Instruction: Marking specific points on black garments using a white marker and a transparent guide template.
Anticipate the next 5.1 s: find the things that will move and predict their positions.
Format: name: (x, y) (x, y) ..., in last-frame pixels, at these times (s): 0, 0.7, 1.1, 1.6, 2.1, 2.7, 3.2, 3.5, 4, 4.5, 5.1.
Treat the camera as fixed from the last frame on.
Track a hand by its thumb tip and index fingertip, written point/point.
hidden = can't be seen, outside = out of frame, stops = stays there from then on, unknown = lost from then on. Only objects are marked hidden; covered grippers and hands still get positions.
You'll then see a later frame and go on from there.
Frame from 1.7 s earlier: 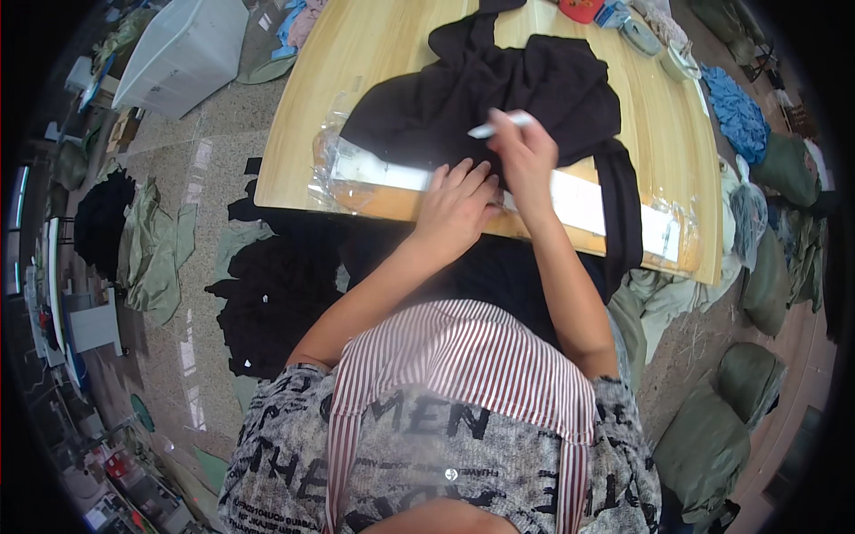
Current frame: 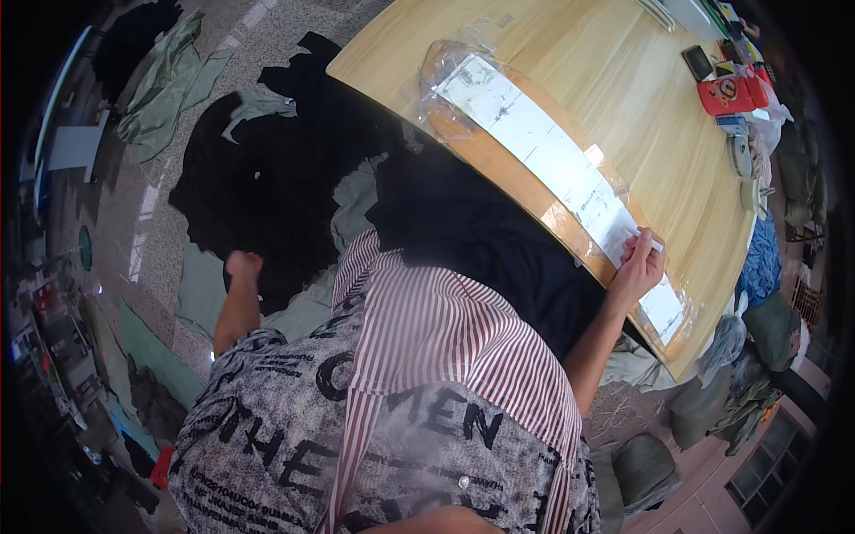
white marker pen: (647, 244) (637, 232) (662, 316) (656, 221) (448, 282) (599, 267) (749, 479) (699, 350) (599, 225) (599, 224) (592, 213)
navy-black garment: (488, 247) (506, 183) (544, 223) (546, 223) (541, 220) (535, 237) (616, 365) (490, 243) (504, 208) (504, 198) (524, 231)
left hand: (233, 253)/(235, 255) (511, 0)/(701, 110) (554, 79)/(550, 95) (662, 214)/(669, 211) (501, 186)/(495, 171) (526, 280)/(543, 269) (572, 305)/(597, 257) (455, 155)/(468, 149) (484, 107)/(483, 102) (482, 92)/(485, 92) (548, 221)/(565, 210)
right hand: (646, 226)/(635, 225) (627, 238)/(612, 223) (659, 296)/(650, 296) (635, 208)/(639, 208) (456, 258)/(456, 249) (569, 279)/(578, 256) (720, 494)/(724, 456) (572, 254)/(546, 240) (592, 213)/(600, 211) (591, 212)/(600, 211) (588, 206)/(595, 203)

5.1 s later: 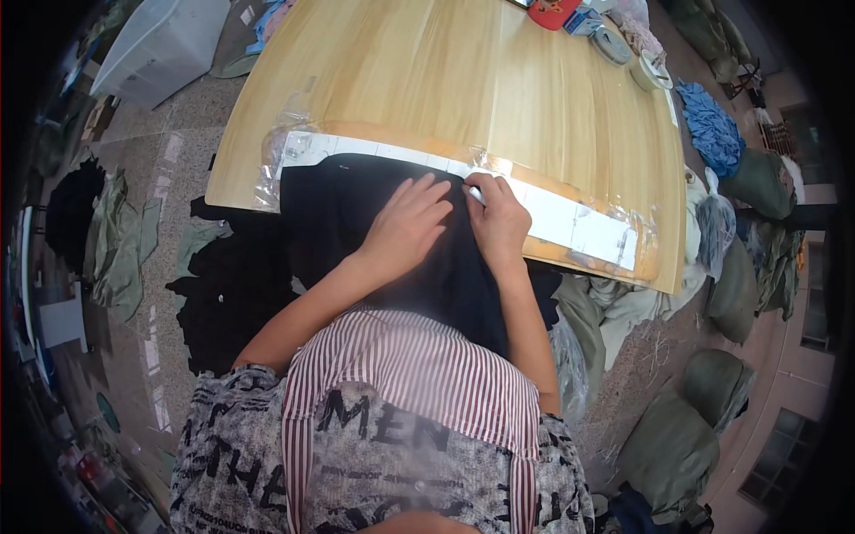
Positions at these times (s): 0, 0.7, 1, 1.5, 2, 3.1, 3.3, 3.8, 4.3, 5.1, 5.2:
white marker pen: (476, 194) (454, 173) (448, 166) (402, 159) (483, 160) (631, 174) (744, 74) (458, 198) (468, 204) stops
navy-black garment: (414, 247) (393, 238) (393, 238) (393, 238) (393, 238) (527, 246) (615, 177) (501, 147) (471, 149) (493, 146) (491, 147)
left hand: (433, 226)/(441, 208) (440, 230)/(450, 204) (442, 230)/(452, 207) (443, 228)/(452, 204) (430, 205)/(436, 186) (454, 130)/(467, 124) outside (325, 136)/(338, 130) (318, 162)/(321, 160) (424, 217)/(427, 189) (439, 234)/(436, 193)
right hand: (468, 190)/(472, 183) (442, 168)/(445, 170) (435, 163)/(444, 166) (393, 163)/(394, 158) (476, 146)/(463, 157) (591, 195)/(592, 170) (701, 70)/(707, 59) (467, 198)/(457, 188) (475, 201)/(461, 191) (464, 201)/(456, 189) (463, 198)/(457, 188)

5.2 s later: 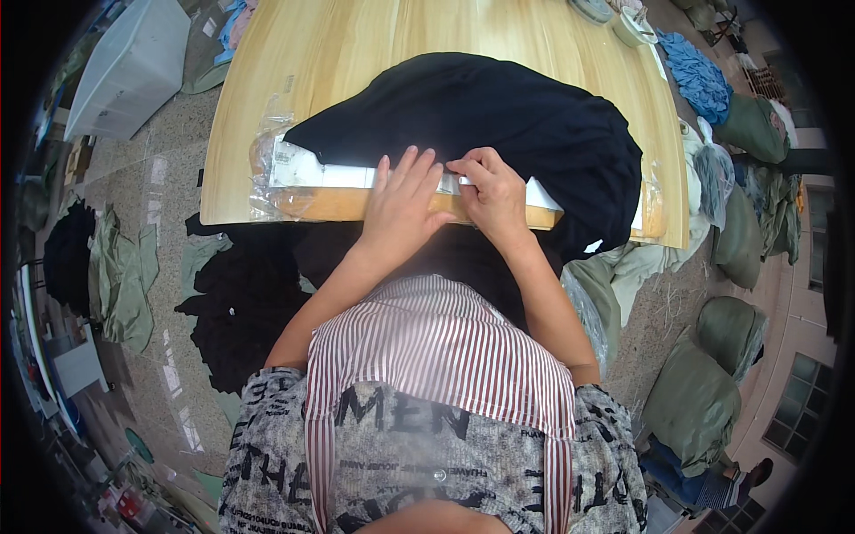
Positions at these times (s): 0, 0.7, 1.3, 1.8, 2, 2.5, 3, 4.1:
white marker pen: (465, 180) (446, 160) (399, 149) (435, 110) (535, 180) (380, 67) (457, 222) (475, 247)
navy-black garment: (488, 120) (475, 115) (475, 115) (475, 115) (464, 119) (224, 64) (263, 382) (257, 376)
black garment: (454, 256) (454, 256) (454, 256) (454, 256) (454, 256) (454, 256) (454, 256) (382, 246)
left hand: (443, 213)/(436, 172) (451, 220)/(441, 169) (452, 215)/(441, 168) (451, 198)/(444, 157) (434, 164)/(440, 143) (176, 245)/(174, 243) (293, 351)/(300, 347) (330, 252)/(331, 238)
right hand: (463, 175)/(456, 165) (432, 161)/(434, 157) (393, 150)/(392, 146) (430, 112)/(426, 125) (537, 167)/(526, 173) (398, 57)/(371, 60) (454, 221)/(450, 225) (475, 239)/(465, 251)

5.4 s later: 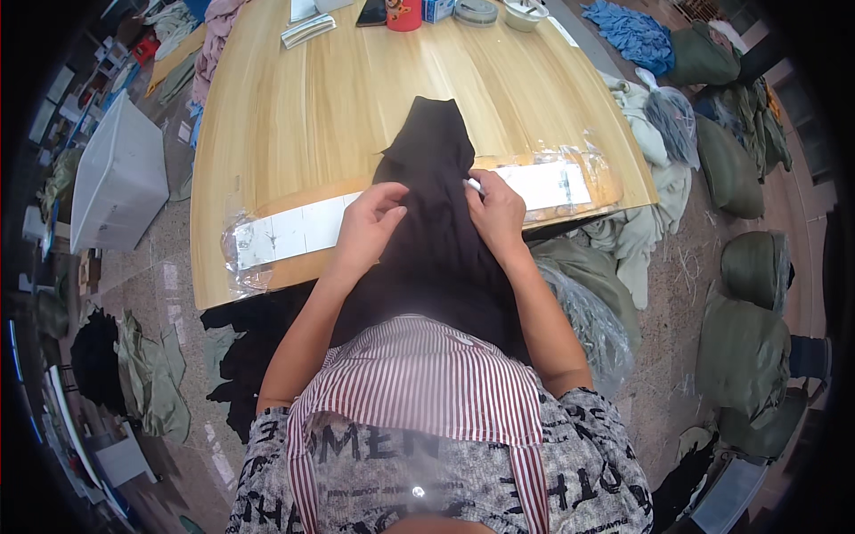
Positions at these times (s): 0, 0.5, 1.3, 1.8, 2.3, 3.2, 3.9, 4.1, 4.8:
white marker pen: (474, 184) (494, 187) (521, 194) (695, 323) (370, 270) (412, 205) (395, 201) (385, 182) (370, 197)
black garment: (430, 234) (432, 222) (465, 233) (476, 313) (344, 328) (353, 276) (377, 281) (356, 283) (356, 283)
left hand: (400, 212)/(401, 192) (350, 231)/(356, 219) (425, 217)/(429, 205) (341, 273)/(342, 257) (321, 317)/(327, 289) (276, 234)/(282, 232) (371, 247)/(376, 228) stops
right hand: (466, 184)/(472, 174) (475, 188)/(474, 179) (491, 201)/(505, 172) (612, 405)/(611, 331) (347, 285)/(348, 283) (397, 208)/(407, 206) (387, 206)/(399, 201) (370, 190)/(377, 195) (363, 204)/(371, 201)

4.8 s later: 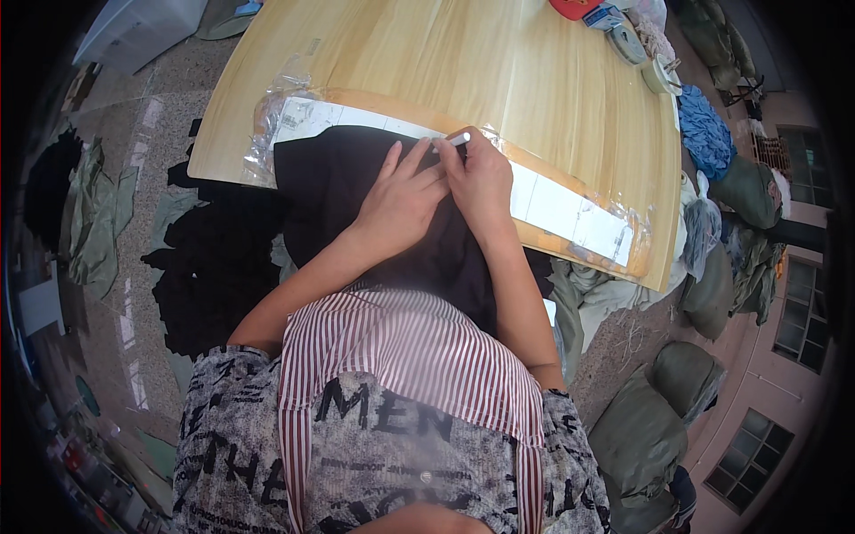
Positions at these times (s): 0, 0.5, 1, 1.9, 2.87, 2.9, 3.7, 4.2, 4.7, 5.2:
white marker pen: (454, 142) (410, 133) (495, 124) (529, 226) (451, 172) (455, 163) (488, 161) (476, 169) (474, 174) (460, 153)
black garment: (401, 227) (401, 227) (401, 227) (436, 247) (473, 99) (468, 97) (468, 96) (474, 97) (484, 101) (471, 88)
left hand: (432, 195)/(451, 173) (434, 199)/(449, 178) (415, 171)/(425, 158) (411, 207)/(419, 196) (327, 81)/(338, 74) (324, 86)/(333, 80) (320, 136)/(323, 131) (443, 198)/(433, 157) (439, 215)/(443, 159) (445, 227)/(446, 166)
right hand: (444, 145)/(452, 145) (402, 141)/(402, 132) (479, 115)/(467, 120) (503, 227)/(486, 213) (459, 169)/(451, 155) (464, 163)/(456, 149) (491, 170)/(481, 156) (481, 171)/(473, 160) (479, 174)/(472, 167) (448, 152)/(445, 155)

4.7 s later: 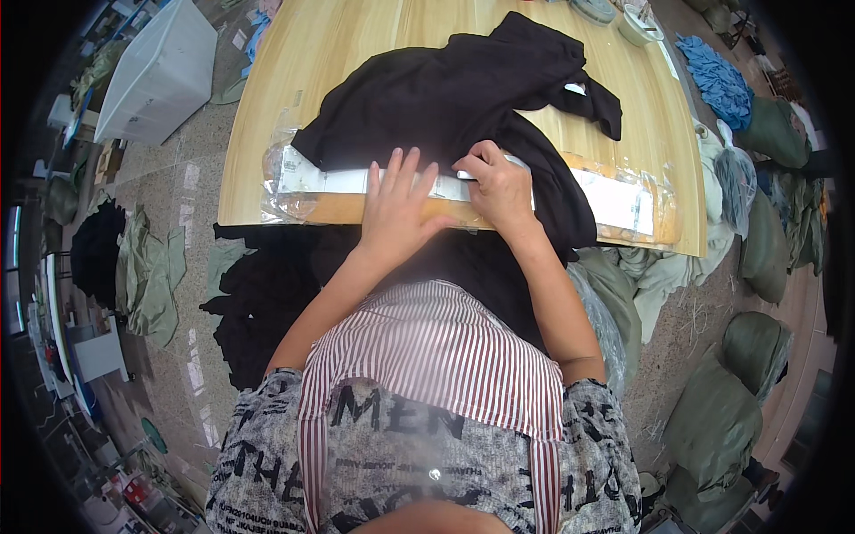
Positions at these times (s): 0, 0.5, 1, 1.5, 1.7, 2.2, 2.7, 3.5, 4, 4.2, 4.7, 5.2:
white marker pen: (465, 175) (443, 158) (441, 139) (382, 157) (407, 111) (513, 169) (517, 170) (542, 180) (556, 168) (637, 128) (527, 225) (700, 381)
black garment: (461, 104) (442, 95) (442, 95) (442, 95) (442, 95) (471, 90) (202, 17) (250, 347) hidden hidden hidden hidden
black garment: (454, 258) (454, 258) (454, 258) (454, 258) (454, 258) (454, 258) (454, 258) (396, 277) (475, 228) (510, 177) (507, 187) (443, 339)
left hand: (444, 221)/(431, 168) (451, 231)/(436, 173) (456, 234)/(435, 172) (456, 238)/(443, 181) (452, 228)/(435, 165) (450, 131)/(438, 65) (132, 116)/(118, 108) (304, 260)/(317, 273) (462, 176)/(471, 154) (492, 249)/(493, 227) (491, 220)/(496, 211) (219, 308)/(244, 265)
right hand: (470, 173)/(461, 168) (430, 160)/(431, 164) (424, 143)/(430, 147) (377, 161)/(380, 154) (392, 119)/(396, 129) (495, 170)/(496, 174) (500, 169)/(501, 176) (542, 169)/(531, 174) (498, 168)/(492, 162) (591, 112)/(584, 100) (508, 239)/(518, 205) (628, 450)/(600, 416)

